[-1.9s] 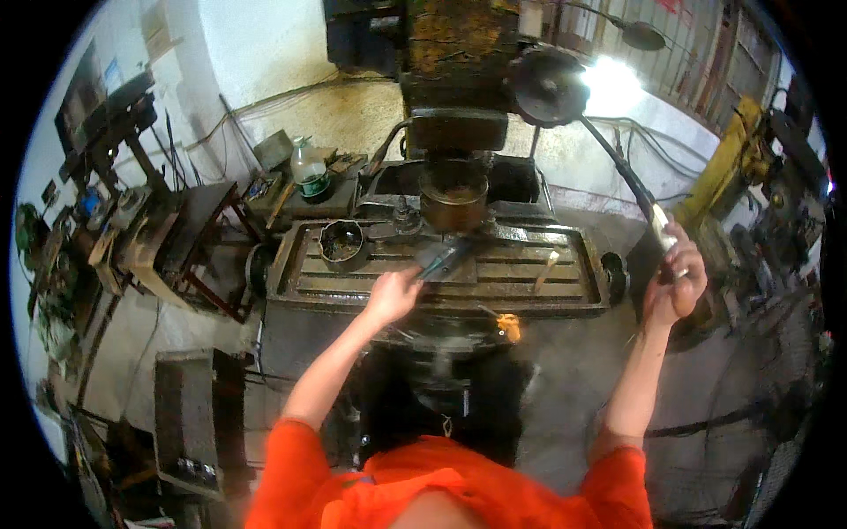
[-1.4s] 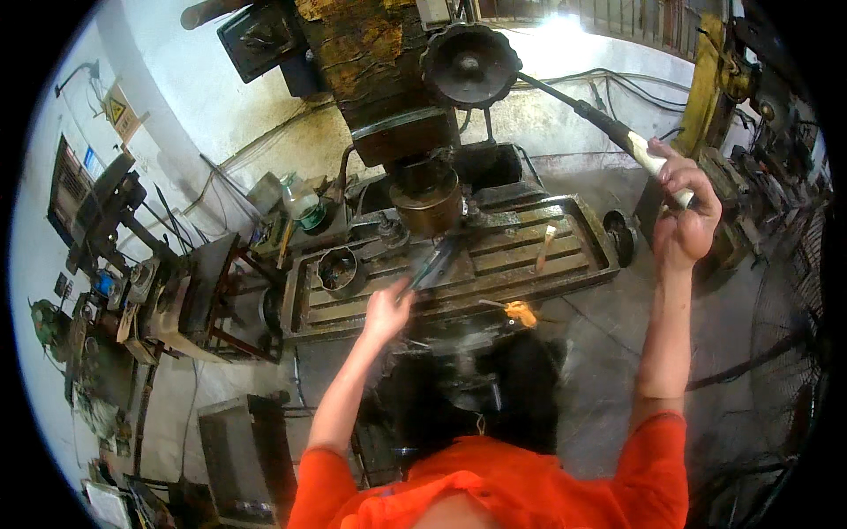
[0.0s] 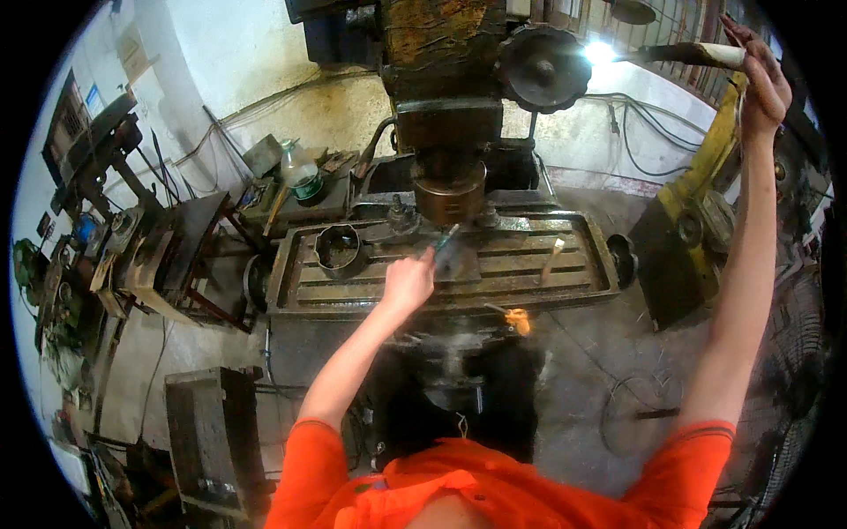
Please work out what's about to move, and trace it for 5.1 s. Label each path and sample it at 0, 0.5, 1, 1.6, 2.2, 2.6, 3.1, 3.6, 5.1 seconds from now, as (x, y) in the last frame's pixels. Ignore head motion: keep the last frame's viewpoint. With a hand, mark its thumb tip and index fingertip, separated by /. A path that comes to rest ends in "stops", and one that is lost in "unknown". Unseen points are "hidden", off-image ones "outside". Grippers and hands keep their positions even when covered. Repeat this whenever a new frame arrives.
green-handled brush: (443, 242) (391, 251) (326, 253) (329, 259) stops
orange air blow gun: (517, 321) (517, 321) (517, 321) (517, 321) (517, 321) (509, 325) (356, 380) (500, 274) (515, 319)
small metal workpiece: hidden hidden hidden (453, 234) (449, 242) (399, 275) (300, 374) (313, 372) (448, 237)
left hand: (429, 266)/(429, 250) (370, 281)/(371, 262) (336, 270)/(320, 249) (458, 237)/(439, 240) (453, 254)/(435, 249) (401, 284)/(394, 263) (312, 386)/(302, 368) (319, 382)/(311, 365) (450, 244)/(437, 242)
right hand: (754, 63)/(746, 40) (747, 56)/(735, 30) (721, 203)/(729, 160) (588, 358)/(576, 344) (539, 341)/(532, 330) (523, 350)/(510, 334) (389, 393)/(393, 379) (513, 295)/(527, 293) (565, 327)/(561, 313)

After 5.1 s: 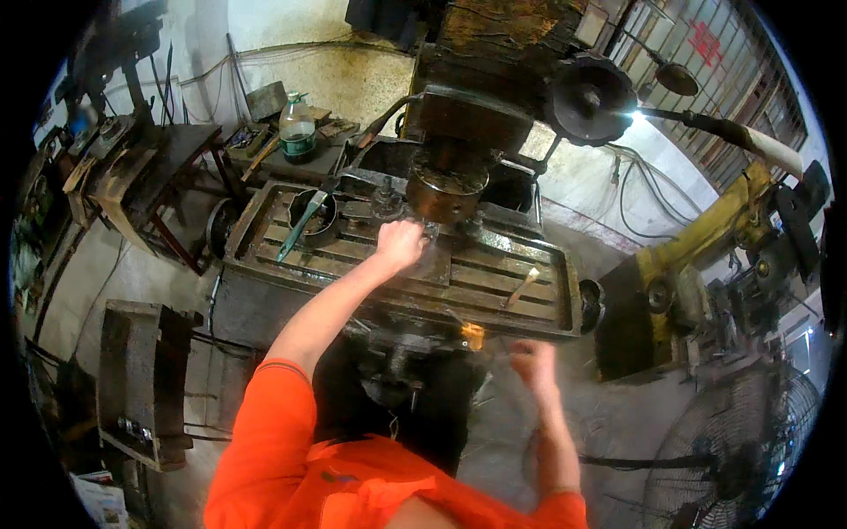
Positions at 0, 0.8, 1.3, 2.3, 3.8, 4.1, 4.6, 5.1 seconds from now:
machine feed lever with white grip: (723, 130) (694, 192) (696, 192) (669, 218) (634, 230) (639, 247) (647, 218) (686, 226)
left hand: (427, 242)/(414, 236) (429, 236)/(409, 236) (425, 238)/(411, 234) (400, 244)/(390, 238) (164, 334)/(157, 324) (133, 389)/(126, 374) (153, 431)/(146, 424) (130, 395)/(126, 395)
right hand: (519, 356)/(518, 341) (755, 289)/(754, 267) (752, 280)/(752, 269) (709, 320)/(707, 312) (649, 320)/(649, 323) (669, 320)/(670, 310) (686, 283)/(680, 271) (716, 279)/(715, 260)

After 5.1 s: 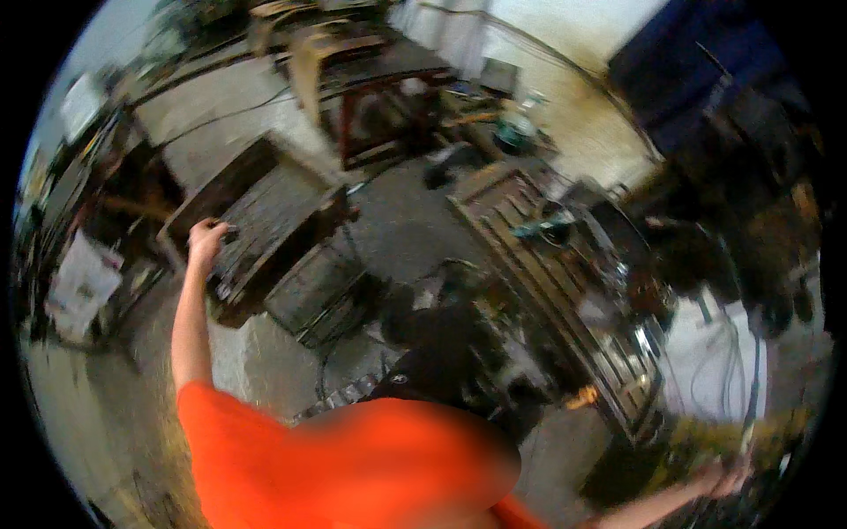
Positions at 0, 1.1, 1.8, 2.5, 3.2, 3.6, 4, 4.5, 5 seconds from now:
machine feed lever with white grip: (752, 410) (798, 380) (804, 371) stops
orange air blow gun: (582, 397) (582, 397) (576, 390) (613, 343) (580, 361) (516, 360) (529, 361) (503, 388) (529, 392)
small metal workpiece: (229, 234) (398, 190) (402, 204) (397, 230) (432, 257) (460, 289) (475, 287) (488, 293) (476, 310)
left hand: (226, 230)/(218, 226) (394, 188)/(398, 189) (405, 204)/(400, 203) (392, 213)/(401, 220) (431, 255)/(435, 237) (459, 288)/(467, 270) (470, 295)/(489, 266) (489, 293)/(491, 271) (483, 302)/(483, 296)

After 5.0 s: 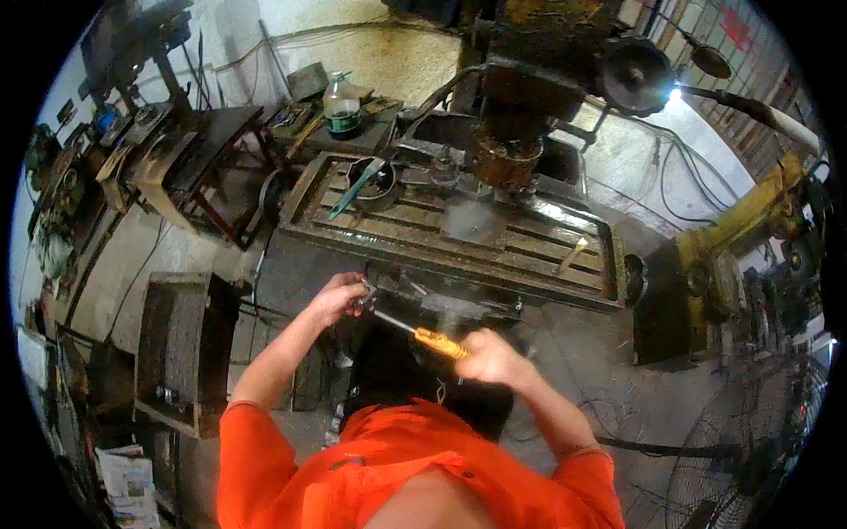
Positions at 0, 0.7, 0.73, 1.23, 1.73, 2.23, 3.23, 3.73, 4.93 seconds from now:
green-handled brush: (357, 186) (357, 186) (357, 186) (357, 186) (357, 186) (357, 186) (357, 186) (364, 178) (333, 189)
machine feed lever with white grip: (748, 107) (748, 107) (748, 107) (748, 107) (751, 111) (720, 156) (704, 167) (712, 169) (721, 177)
orange air blow gun: (439, 343) (524, 297) stops
small metal workpiece: (367, 298) (472, 210) (472, 212) (485, 205) (484, 200) (483, 204) (481, 202) hidden hidden
left hand: (366, 288)/(367, 282) (470, 222)/(465, 201) (466, 224)/(465, 203) (481, 213)/(478, 203) (486, 207)/(469, 202) (485, 207)/(466, 203) (478, 205)/(468, 195) (354, 205)/(355, 183) (304, 206)/(306, 197)
right hand: (470, 368)/(476, 361) (527, 311)/(525, 302) (527, 313)/(526, 303) (564, 331)/(565, 315) unknown

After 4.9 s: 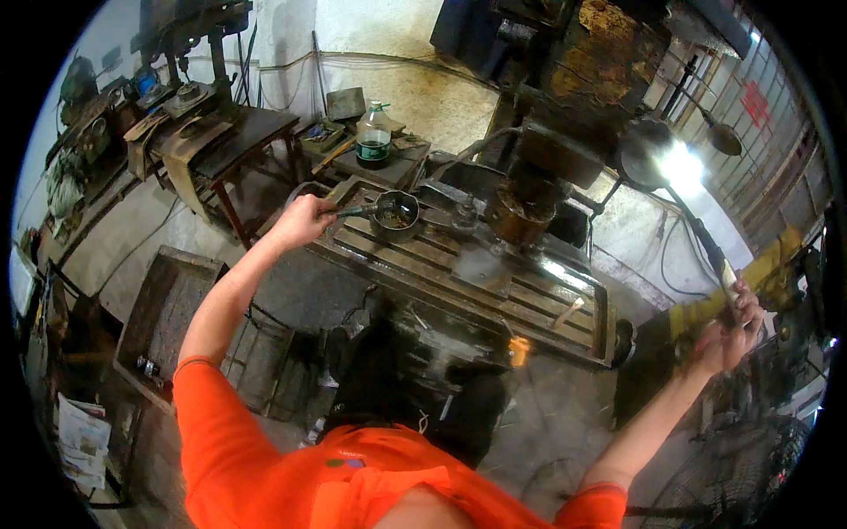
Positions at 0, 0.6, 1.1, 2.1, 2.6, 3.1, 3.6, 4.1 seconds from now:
green-handled brush: (363, 212) (442, 245) (470, 250) (383, 211) (379, 214) stops
machine feed lever with white grip: (708, 243) (704, 252) (701, 262) (681, 266) (669, 273) (648, 242) (671, 236) (702, 259)
left hand: (332, 221)/(335, 213) (426, 249)/(429, 255) (462, 253)/(462, 258) (367, 236)/(368, 216) (359, 233)/(353, 204) (393, 260)/(397, 239) (400, 252)/(398, 235) (438, 275)/(432, 257)
right hand: (735, 326)/(740, 320) (733, 325)/(733, 332) (720, 345)/(719, 344) (688, 359)/(687, 359) (671, 360)/(669, 363) (664, 329)/(665, 338) (695, 329)/(693, 334) (728, 336)/(733, 317)

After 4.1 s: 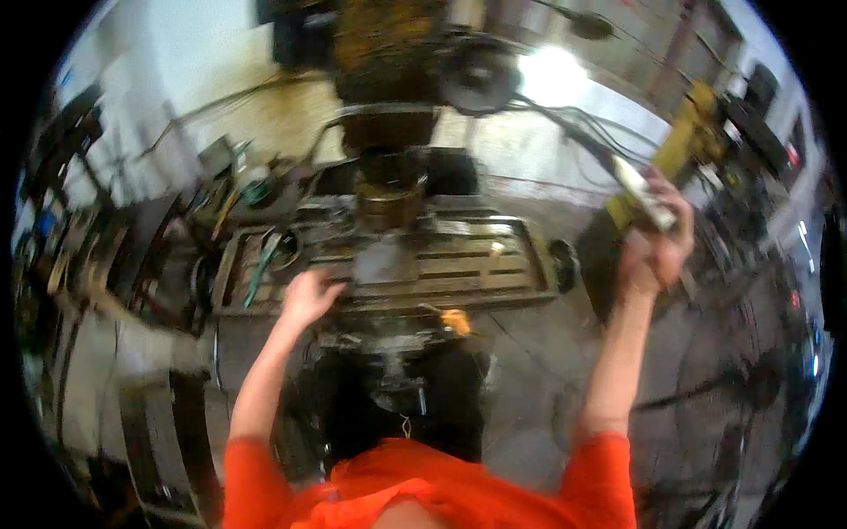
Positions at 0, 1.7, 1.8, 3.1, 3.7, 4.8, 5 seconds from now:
machine feed lever with white grip: (596, 149) (621, 48) stops
orange air blow gun: (455, 320) (455, 320) (455, 320) (455, 320) (452, 319) (262, 402) (254, 411)
small metal workpiece: hidden (390, 239) (391, 239) (386, 234) (387, 235) (238, 381) (233, 392)
left hand: (341, 287)/(329, 273) (394, 239)/(379, 244) (393, 239)/(379, 245) (389, 239)/(371, 244) (391, 242)/(373, 243) (247, 393)/(232, 378) (240, 409)/(226, 392)
right hand: (660, 221)/(657, 196) (530, 311)/(524, 303) (524, 320)/(514, 308) (474, 334)/(470, 328) (460, 336)/(458, 332) (316, 394)/(322, 381) (307, 404)/(315, 392)

